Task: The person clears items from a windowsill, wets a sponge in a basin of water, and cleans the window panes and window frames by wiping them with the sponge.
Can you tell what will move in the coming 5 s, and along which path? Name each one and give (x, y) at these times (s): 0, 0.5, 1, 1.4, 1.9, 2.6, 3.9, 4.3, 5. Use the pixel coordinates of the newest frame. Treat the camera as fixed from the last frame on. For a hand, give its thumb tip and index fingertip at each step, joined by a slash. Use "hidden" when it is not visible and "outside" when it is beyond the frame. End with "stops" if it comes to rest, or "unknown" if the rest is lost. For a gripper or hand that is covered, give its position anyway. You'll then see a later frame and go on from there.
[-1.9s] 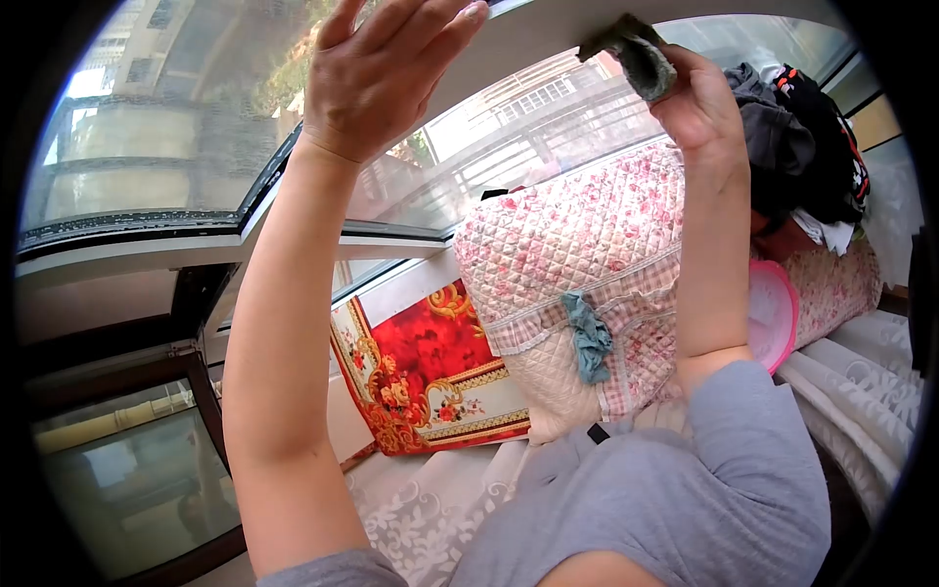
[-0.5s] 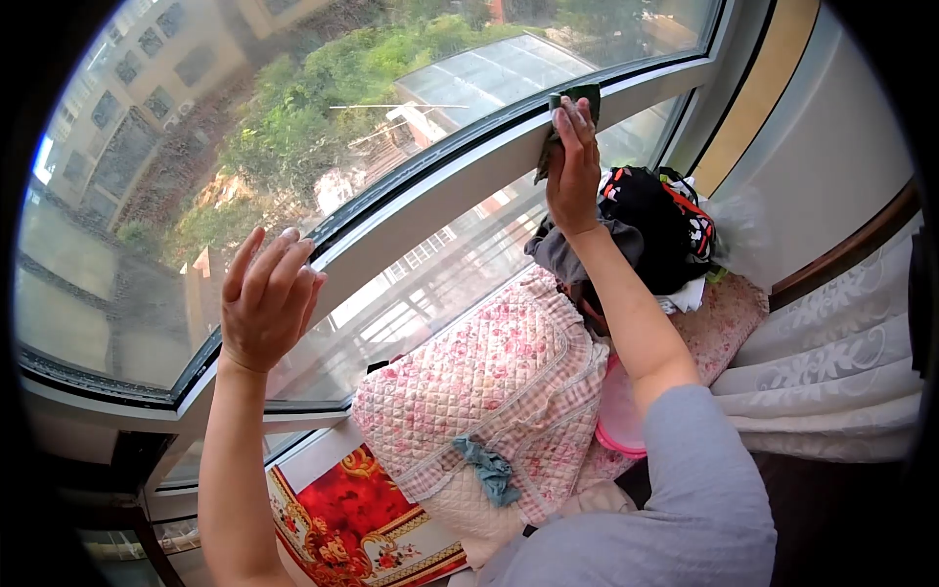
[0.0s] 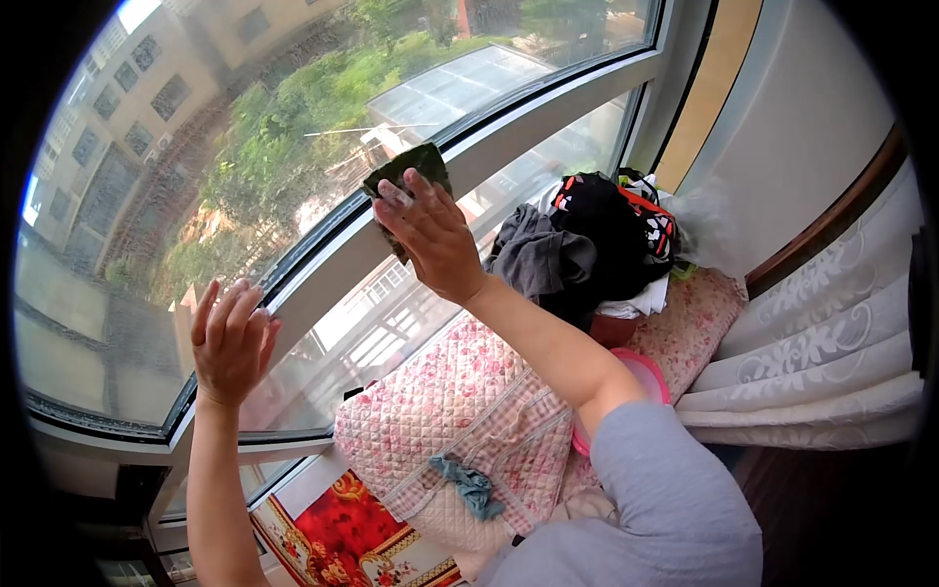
green scouring sponge: (411, 182) (615, 67) (293, 281) (328, 255) (169, 446) (168, 442) (500, 126) (216, 375) outside
left hand: (273, 317)/(261, 319) (282, 322)/(260, 318) (260, 319)/(248, 311) (319, 584)/(300, 586) outside outside outside outside outside
right hand: (408, 226)/(386, 196) (611, 63)/(613, 53) (306, 325)/(273, 298) (339, 292)/(306, 276) (195, 456)/(171, 462) (195, 457)/(163, 452) (483, 142)/(489, 110) (230, 404)/(207, 384) outside

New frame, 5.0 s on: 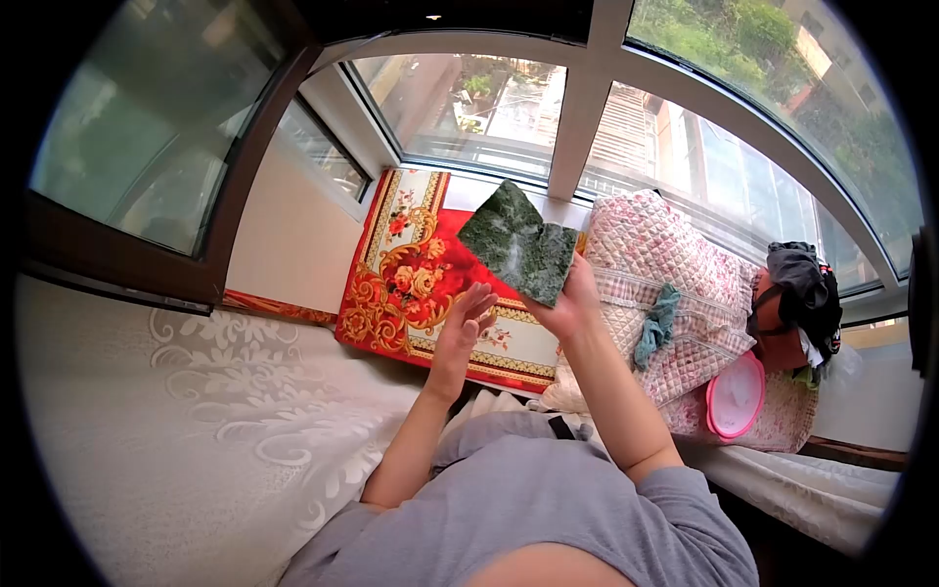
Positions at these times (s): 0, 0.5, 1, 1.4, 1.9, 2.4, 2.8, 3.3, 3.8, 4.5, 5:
green scouring sponge: (518, 244) (414, 243) (424, 97) (517, 70) (520, 55) (499, 47) (364, 54) (427, 42) (333, 62) (352, 44) (399, 51)
left hand: (469, 320)/(478, 290) (393, 232)/(407, 224) (393, 89)/(413, 77) (511, 74)/(515, 65) (518, 69)/(526, 50) (502, 47)/(491, 46) (370, 52)/(372, 50) (429, 44)/(427, 42) (327, 54)/(342, 55) (342, 39)/(364, 55) (421, 48)/(447, 54)
right hand: (553, 240)/(531, 227) (605, 329)/(594, 319) (650, 301)/(650, 288) (642, 62)/(632, 35) (625, 68)/(621, 53) (626, 65)/(622, 54) (629, 68)/(623, 56) stops

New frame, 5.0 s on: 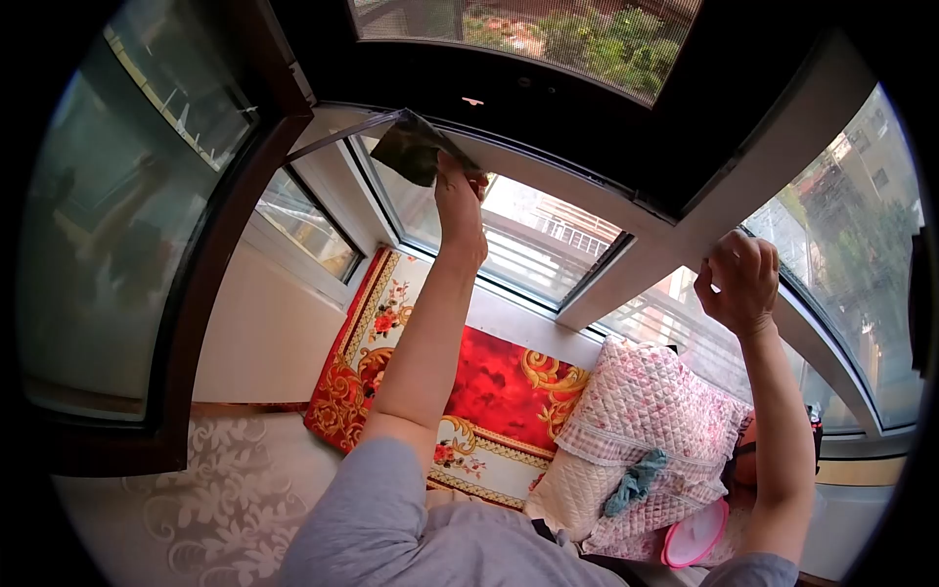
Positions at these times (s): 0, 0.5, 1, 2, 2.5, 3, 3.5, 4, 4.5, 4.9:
green scouring sponge: (415, 150) (590, 220) (343, 134) (319, 165) (311, 134) (374, 228) (320, 141) (362, 214) (362, 202) (343, 152)
left hand: (446, 151)/(480, 167) (588, 219)/(591, 219) (356, 128)/(359, 125) (340, 164)/(325, 162) (319, 136)/(302, 131) (379, 227)/(370, 226) (333, 156)/(321, 137) (376, 226)/(368, 213) (372, 205)/(362, 200) (358, 159)/(333, 161)
right hand: (713, 264)/(715, 253) (714, 263)/(715, 249) (714, 262)/(714, 247) (720, 263)/(722, 250) (737, 277)/(741, 258) (752, 290)/(762, 271) (758, 297)/(766, 278) (761, 300)/(768, 280) (749, 294)/(757, 274) (746, 293)/(753, 272)

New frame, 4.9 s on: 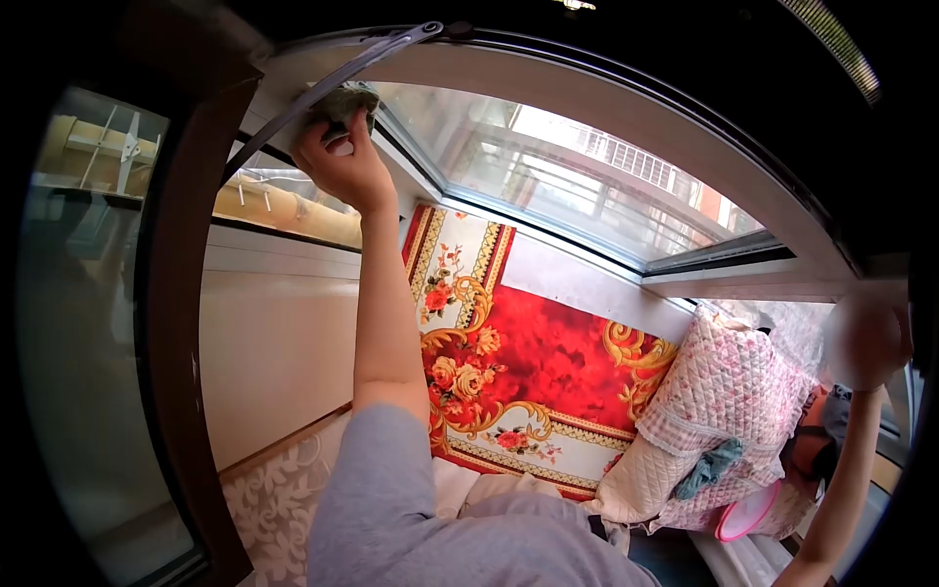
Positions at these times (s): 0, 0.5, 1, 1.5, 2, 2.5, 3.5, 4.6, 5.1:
green scouring sponge: (342, 107) (431, 193) (319, 90) (483, 108) (764, 247) (795, 249) (714, 278) (537, 237) (607, 272)
left hand: (366, 112)/(329, 123) (440, 194)/(423, 200) (323, 84)/(310, 93) (486, 92)/(475, 81) (766, 252)/(758, 240) (810, 269)/(789, 235) (711, 295)/(698, 286) (536, 236)/(539, 235) (593, 273)/(597, 265)
right hand: (864, 317)/(877, 299) (865, 327)/(878, 309) (859, 310)/(873, 290) (861, 302)/(875, 293) (864, 304)/(875, 307) (862, 305)/(872, 309) (862, 306)/(870, 310) stops

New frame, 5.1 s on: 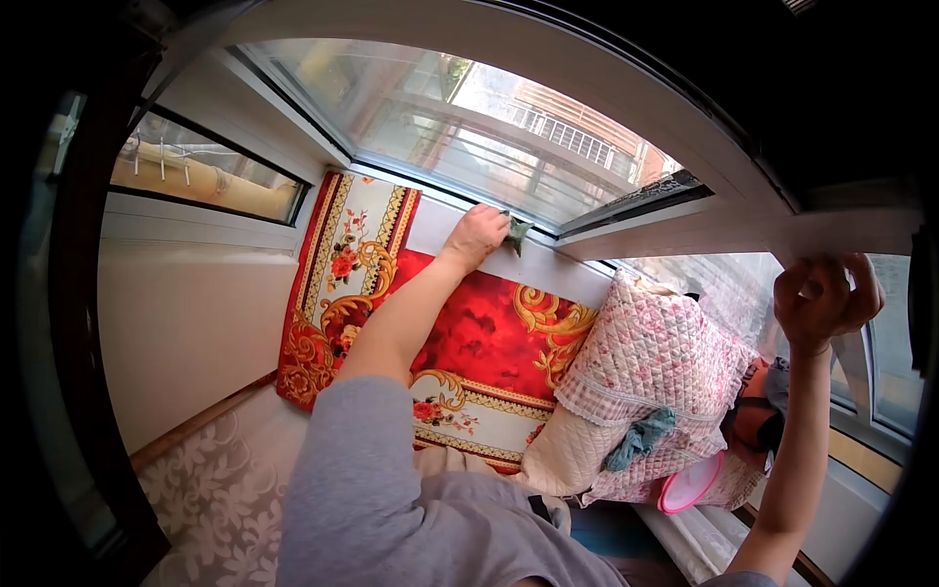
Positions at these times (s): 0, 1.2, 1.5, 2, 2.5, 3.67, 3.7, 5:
green scouring sponge: (515, 233) (448, 191) (395, 232) (346, 430) (214, 583) (156, 570) outside hidden
left hand: (499, 234)/(505, 226) (440, 199)/(440, 199) (387, 241)/(398, 234) (339, 440)/(347, 425) outside/(216, 576) (161, 574)/(152, 568) outside (109, 113)/(110, 88)
right hand: (812, 256)/(818, 261) (805, 257)/(833, 236) (795, 241)/(830, 220) (798, 227)/(822, 204) (562, 506)/(568, 499) (570, 518)/(566, 519) (571, 518)/(567, 519) (571, 529)/(569, 529)

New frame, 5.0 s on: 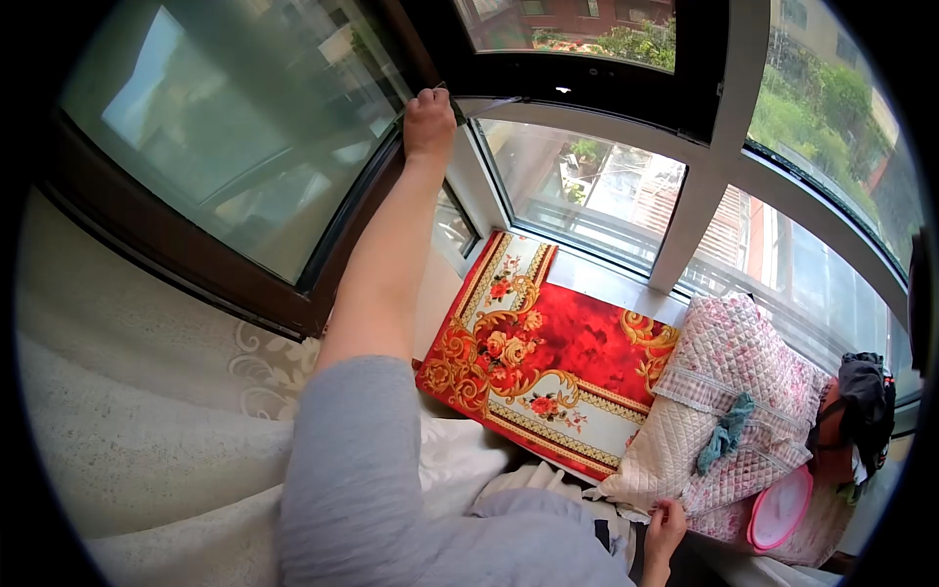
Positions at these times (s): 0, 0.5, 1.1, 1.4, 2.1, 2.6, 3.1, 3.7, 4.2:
green scouring sponge: (437, 88) (370, 199) (320, 300) (379, 174) (399, 157) (320, 298) (207, 251) (613, 413) (640, 460)
left hand: (438, 114)/(439, 105) (379, 213)/(384, 189) (327, 332)/(333, 293) (391, 204)/(400, 166) (408, 178)/(411, 146) (313, 327)/(322, 290) (218, 275)/(214, 247) (593, 411)/(612, 398) (625, 442)/(638, 440)
right hand: (661, 508)/(659, 506) (663, 491)/(659, 490) (672, 484)/(670, 482) (679, 491)/(677, 488) (671, 490)/(667, 487) (681, 482)/(676, 481) (674, 491)/(672, 484) (663, 466)/(663, 441) (674, 450)/(660, 441)

